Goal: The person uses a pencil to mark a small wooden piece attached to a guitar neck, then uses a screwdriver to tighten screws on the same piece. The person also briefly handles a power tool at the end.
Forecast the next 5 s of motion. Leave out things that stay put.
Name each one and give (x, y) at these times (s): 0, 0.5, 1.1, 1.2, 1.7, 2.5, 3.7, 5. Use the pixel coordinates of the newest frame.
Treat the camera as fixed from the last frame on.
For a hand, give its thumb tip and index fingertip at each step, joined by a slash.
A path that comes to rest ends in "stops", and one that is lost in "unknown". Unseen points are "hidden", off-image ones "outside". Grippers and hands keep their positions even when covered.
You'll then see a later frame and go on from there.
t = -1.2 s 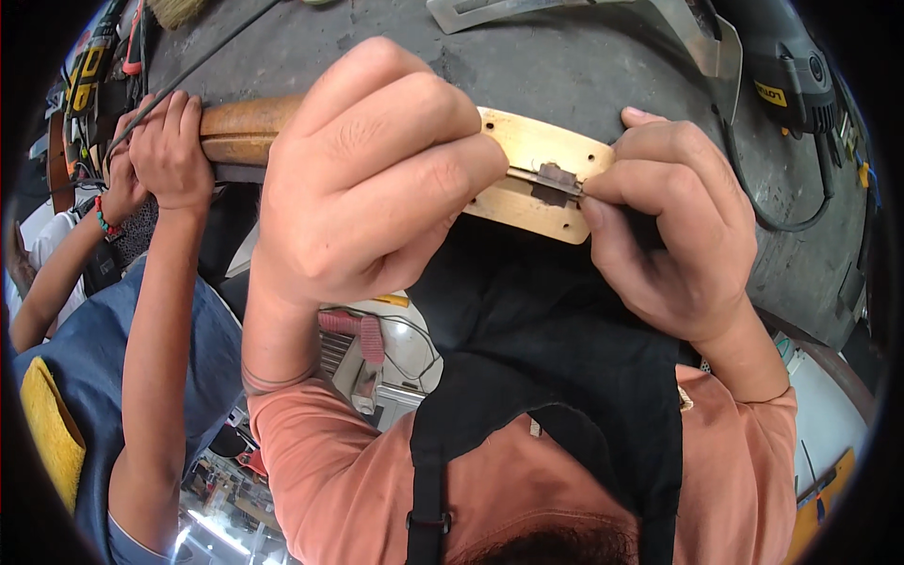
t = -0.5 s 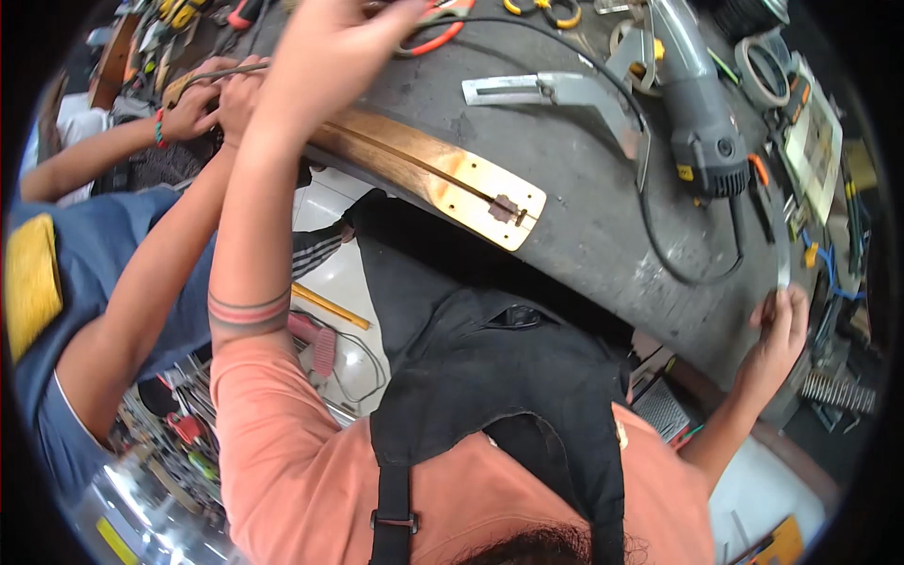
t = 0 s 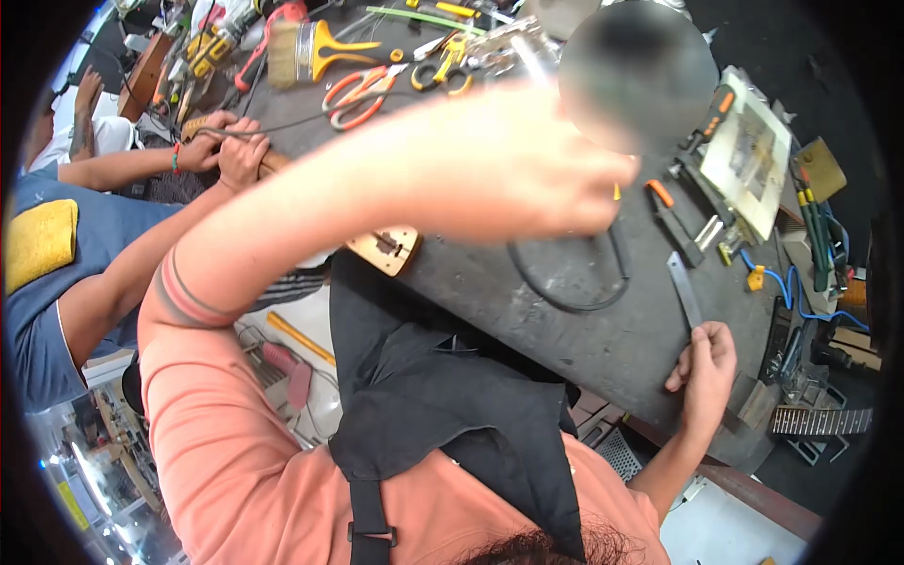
gray and yellow Lotus trim router: (567, 141) (599, 115) (141, 79) (136, 141) (221, 202) (317, 216) (308, 187) (317, 202)
metal router edge guide: (460, 147) (460, 147) (460, 147) (460, 147) (455, 138) (488, 180) stops
left hand: (551, 196)/(578, 189) (556, 108)/(633, 108) unknown
right hand: (700, 324)/(694, 332) (714, 329)/(722, 319) (537, 412)/(524, 399) (535, 379)/(521, 371) (426, 171)/(385, 147) (423, 218)/(318, 160) (393, 278)/(323, 132) (404, 265)/(308, 156)

